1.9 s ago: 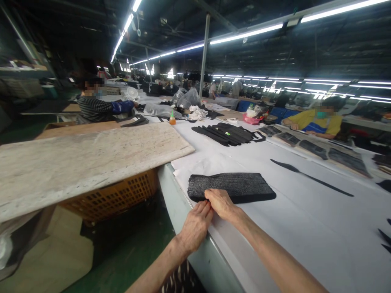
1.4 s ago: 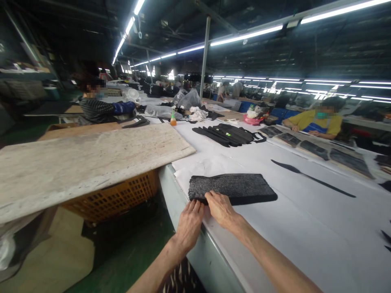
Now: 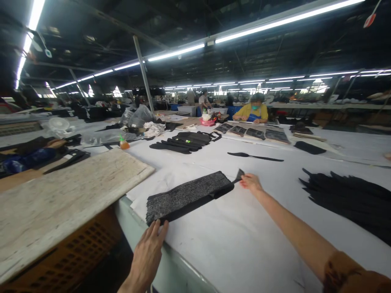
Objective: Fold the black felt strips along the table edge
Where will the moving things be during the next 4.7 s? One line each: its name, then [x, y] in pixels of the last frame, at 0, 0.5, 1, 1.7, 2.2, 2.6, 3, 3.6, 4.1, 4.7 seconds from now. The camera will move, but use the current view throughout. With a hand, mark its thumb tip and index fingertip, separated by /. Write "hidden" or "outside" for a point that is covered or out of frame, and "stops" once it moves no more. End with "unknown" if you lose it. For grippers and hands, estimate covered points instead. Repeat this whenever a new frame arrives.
black felt strip: [205, 200] [220, 205] [240, 212] [226, 223] [225, 226] [225, 226] [225, 226] [223, 226] [226, 225] [210, 226]
left hand: [145, 245]/[166, 223] [150, 246]/[168, 223] [191, 230]/[195, 232] [178, 249]/[188, 231] [177, 244]/[185, 245] [179, 254]/[183, 255] [179, 260]/[184, 253] [167, 257]/[180, 247] [166, 255]/[179, 249] [168, 245]/[166, 260]

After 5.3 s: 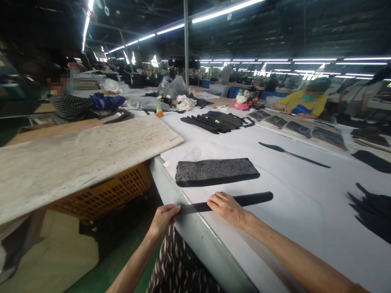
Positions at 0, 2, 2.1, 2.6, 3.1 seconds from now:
black felt strip: [221, 204] [187, 222] [186, 223] [192, 220] [194, 220]
right hand: [216, 204]/[212, 208] [209, 209]/[207, 216] [208, 210]/[207, 216] [209, 211]/[208, 216] [213, 212]/[212, 217]

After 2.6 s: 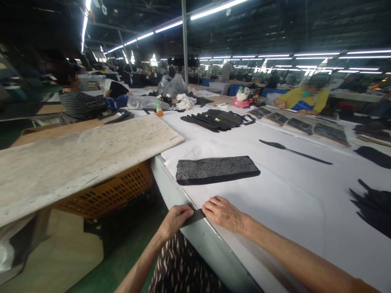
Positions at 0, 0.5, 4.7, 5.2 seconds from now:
right hand: [208, 209]/[208, 213] [212, 209]/[212, 214] [297, 183]/[293, 183] unknown

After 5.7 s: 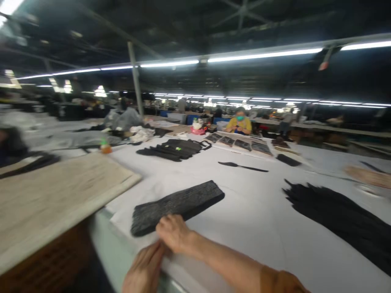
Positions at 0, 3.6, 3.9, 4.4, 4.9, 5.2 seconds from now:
black felt strip: hidden [216, 231] [216, 238] [217, 237] [220, 241] [220, 241]
left hand: [157, 261]/[169, 252] [175, 231]/[178, 239] [168, 237]/[174, 249] [164, 271]/[175, 245] [163, 265]/[170, 266] [163, 275]/[169, 273]
right hand: [165, 239]/[161, 232] [192, 262]/[190, 249] [195, 265]/[193, 267] [187, 255]/[184, 258] [187, 252]/[185, 260] [188, 256]/[187, 264]

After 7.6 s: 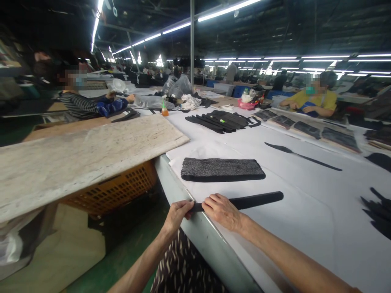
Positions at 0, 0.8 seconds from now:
black felt strip: [235, 203] [219, 209]
left hand: [194, 201]/[192, 212] [177, 210]/[175, 219]
right hand: [209, 206]/[207, 210] [224, 206]/[220, 211]

